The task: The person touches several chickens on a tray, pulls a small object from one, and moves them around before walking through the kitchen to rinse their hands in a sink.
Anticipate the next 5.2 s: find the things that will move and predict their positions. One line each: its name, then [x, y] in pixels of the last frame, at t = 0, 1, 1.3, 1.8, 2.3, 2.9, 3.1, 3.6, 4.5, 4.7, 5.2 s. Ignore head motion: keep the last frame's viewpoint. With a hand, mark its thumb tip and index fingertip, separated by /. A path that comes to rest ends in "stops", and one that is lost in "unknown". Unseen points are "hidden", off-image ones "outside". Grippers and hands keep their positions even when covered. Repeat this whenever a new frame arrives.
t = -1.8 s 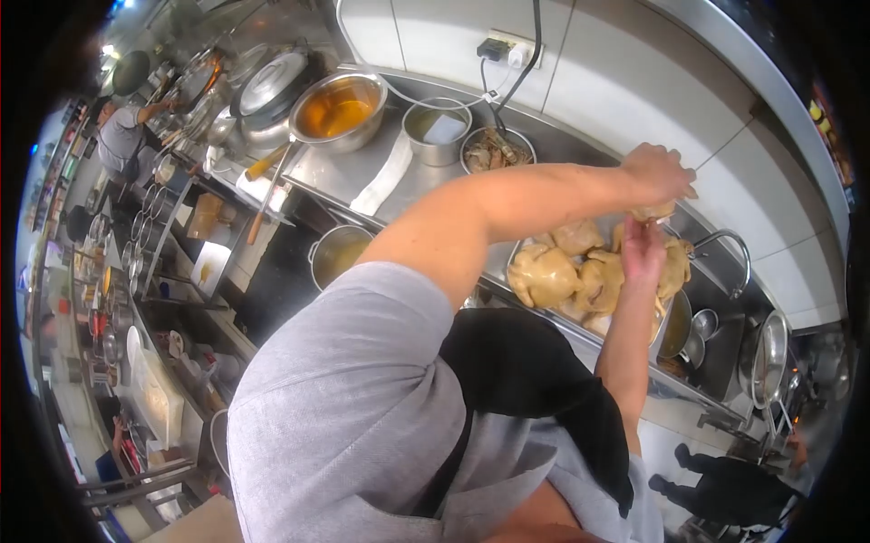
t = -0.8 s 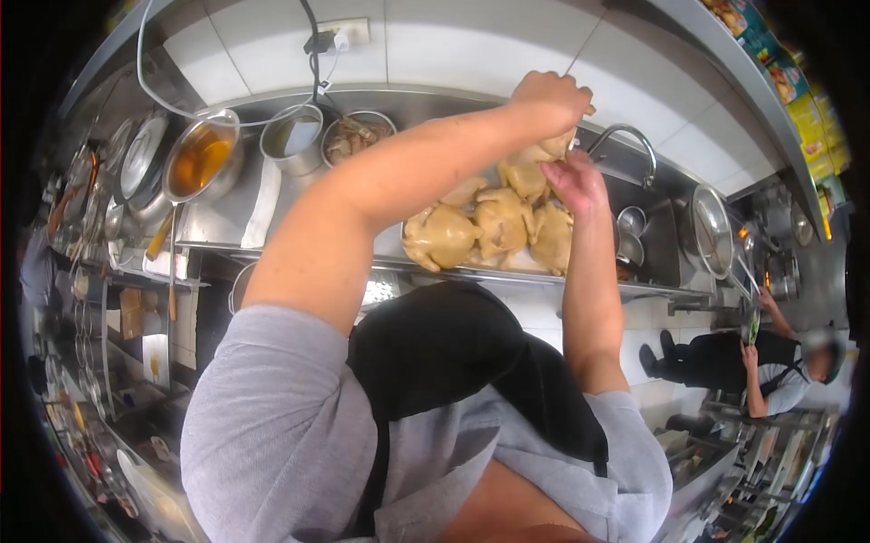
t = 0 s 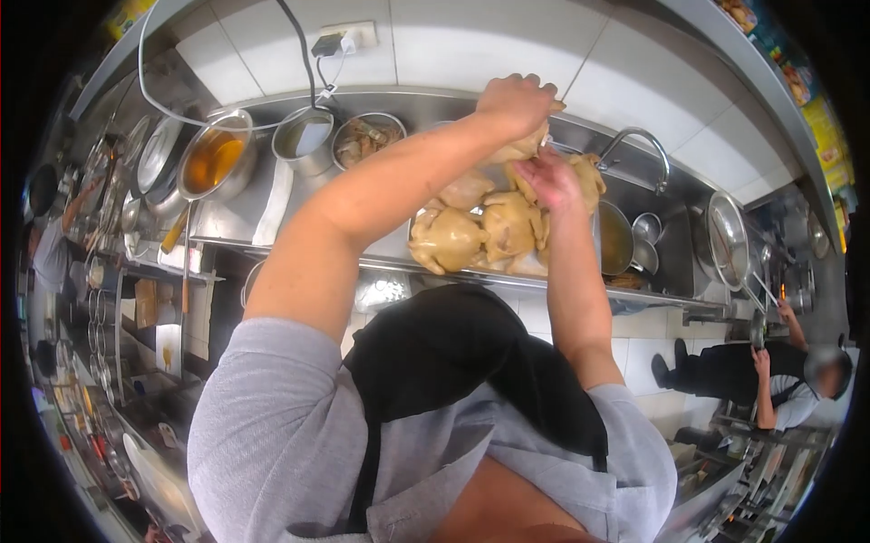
whole cooked chicken: [523, 141] [525, 141] [526, 142] [527, 142] [526, 142] [507, 150] [506, 153] [512, 158] [511, 208] [510, 207] [523, 212]
left hand: [545, 113]/[541, 95] [544, 112]/[539, 98] [547, 113]/[542, 97] [548, 112]/[545, 95] [545, 112]/[542, 96] [521, 117]/[515, 102] [523, 119]/[516, 103] [527, 121]/[520, 106] [532, 174]/[528, 166] [533, 171]/[530, 164] [545, 180]/[540, 171]
right hand: [538, 150]/[535, 145] [540, 153]/[537, 145] [543, 153]/[540, 146] [544, 152]/[539, 144] [541, 152]/[537, 144] [525, 160]/[521, 155] [527, 161]/[522, 155] [535, 164]/[529, 160] [537, 212]/[531, 207] [536, 215]/[529, 209] [546, 216]/[542, 214]

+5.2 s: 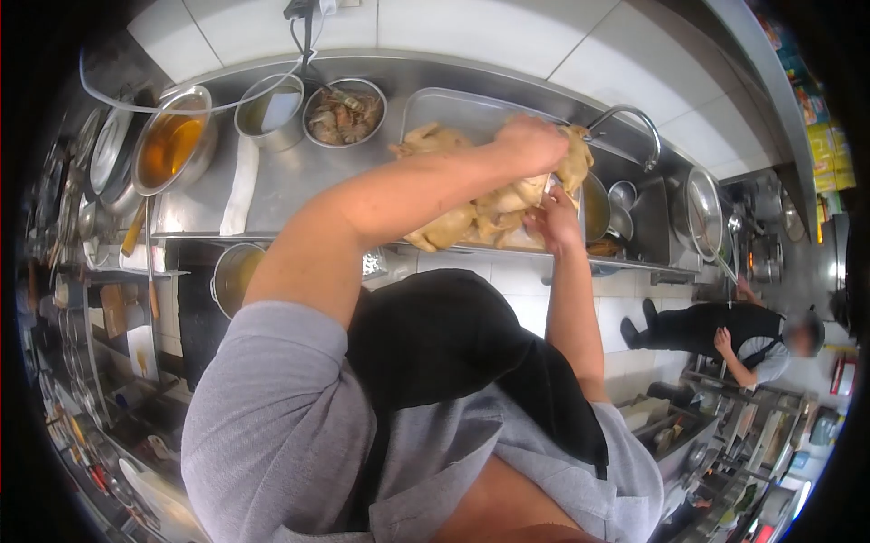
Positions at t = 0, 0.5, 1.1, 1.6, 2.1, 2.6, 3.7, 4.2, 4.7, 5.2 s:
whole cooked chicken: [522, 190] [523, 186] [524, 180] [521, 168] [542, 163] [559, 84] [531, 62] [478, 77] [469, 88] [463, 94]
small white stick: [549, 185] [556, 178] [565, 169] [556, 159] [573, 156] [605, 90] [583, 75] [521, 74] [508, 82] [497, 83]
left hand: [550, 159]/[543, 149] [550, 160]/[545, 146] [538, 159]/[538, 138] [528, 186]/[503, 145] [556, 197]/[538, 140] [590, 134]/[566, 73] [545, 78]/[532, 53] [464, 49]/[479, 66] [453, 60]/[476, 79] [459, 59]/[470, 76]
right hand: [543, 193]/[538, 190] [550, 182]/[546, 177] [554, 170]/[551, 167] [549, 164]/[546, 156] [566, 159]/[563, 153] [599, 95]/[593, 95] [576, 79]/[571, 78] [510, 79]/[514, 81] [496, 87]/[502, 87] [487, 86]/[494, 85]

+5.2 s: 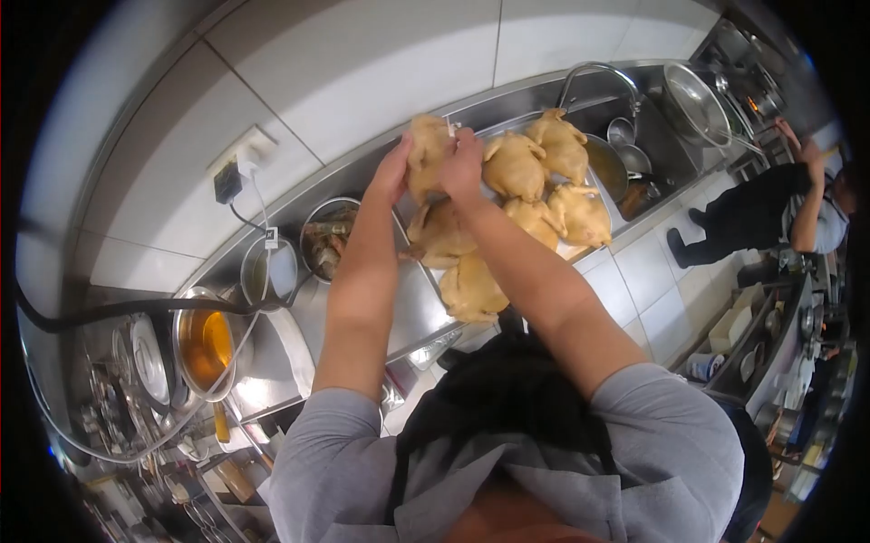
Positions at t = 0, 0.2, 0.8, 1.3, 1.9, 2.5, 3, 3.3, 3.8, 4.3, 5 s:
small white stick: [453, 130] [450, 130] [512, 127] [548, 142] [588, 155] [612, 198] [583, 211] [589, 221] [634, 225] [655, 221] [656, 217]
left hand: [403, 131]/[423, 136] [407, 134]/[419, 145] [389, 158]/[386, 162] [375, 159]/[383, 158] [357, 173]/[393, 163] [344, 239]/[367, 223] [474, 242]/[455, 197] [480, 246]/[465, 198] [492, 201]/[466, 164] [511, 190]/[541, 161] [538, 174]/[542, 139]
right hand: [446, 141]/[452, 134] [447, 143]/[453, 138] [504, 137]/[506, 135] [547, 149]/[543, 150] [587, 164]/[586, 166] [609, 208]/[610, 209] [584, 217]/[583, 218] [589, 229]/[590, 231] [633, 232]/[633, 234] [655, 229]/[652, 230] [656, 225]/[655, 226]

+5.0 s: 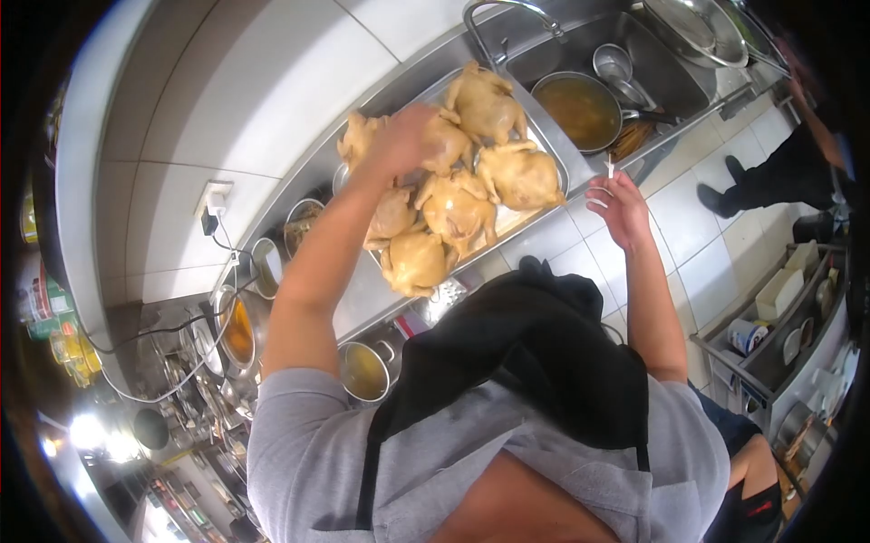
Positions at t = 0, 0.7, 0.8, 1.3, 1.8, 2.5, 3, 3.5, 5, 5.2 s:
small white stick: [610, 168] [617, 174] [616, 176] [620, 177] [539, 182] [594, 217] [610, 233] [687, 228] hidden hidden
curved metal faucet: [487, 3] [487, 3] [487, 3] [487, 3] [487, 3] [487, 3] [487, 3] [494, 5] [500, 16] [500, 16]
left hand: [437, 147]/[436, 108] [458, 143]/[461, 103] [457, 141]/[461, 100] [463, 140]/[460, 102] [466, 149]/[457, 98] [486, 137]/[515, 100] [483, 137]/[512, 102] [548, 44]/[509, 33] [548, 66]/[562, 65] [538, 83]/[541, 77]
right hand: [610, 180]/[610, 181] [617, 184]/[612, 185] [616, 185]/[612, 186] [620, 187]/[618, 189] [542, 195]/[546, 200] [594, 227]/[595, 234] [608, 241]/[608, 248] [685, 235]/[684, 242] [557, 64]/[552, 66] [554, 76]/[550, 83]

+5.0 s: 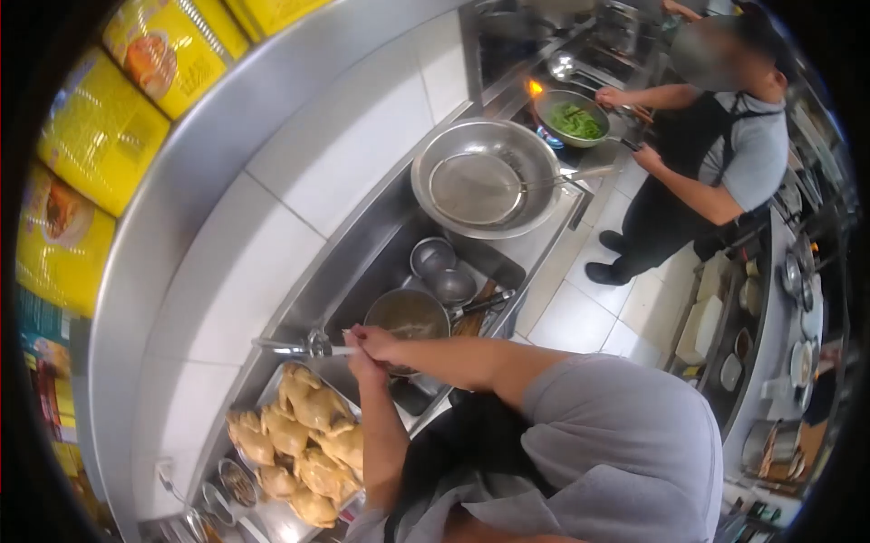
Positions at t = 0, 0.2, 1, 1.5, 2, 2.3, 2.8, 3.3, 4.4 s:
left hand: [348, 336]/[361, 326] [346, 353]/[349, 343] [367, 332]/[371, 327] [368, 329]/[376, 330] [398, 335]/[408, 335] [405, 346]/[410, 341] [435, 321]/[441, 317] [424, 324]/[427, 323] [681, 281]/[680, 270]
right hand: [353, 335]/[352, 333] [353, 350]/[354, 351] [341, 354]/[340, 355] [338, 339]/[335, 332] [307, 347]/[311, 348] [357, 325]/[354, 319] [510, 339]/[501, 322] [627, 439]/[629, 434] [675, 464]/[674, 461]

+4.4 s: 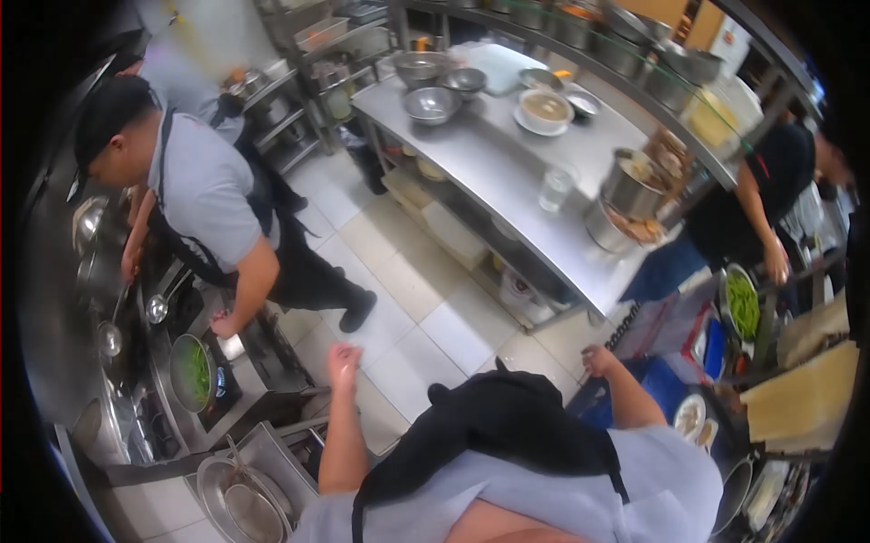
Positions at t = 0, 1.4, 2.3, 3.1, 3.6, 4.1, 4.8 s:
left hand: [359, 350]/[348, 345] [363, 129]/[363, 127] [506, 360]/[516, 371] [508, 511]/[507, 509] outside [572, 540]/[572, 536] outside
right hand: [582, 358]/[579, 352] [514, 391]/[510, 396] [381, 451]/[389, 467] [370, 504]/[362, 513] outside outside outside

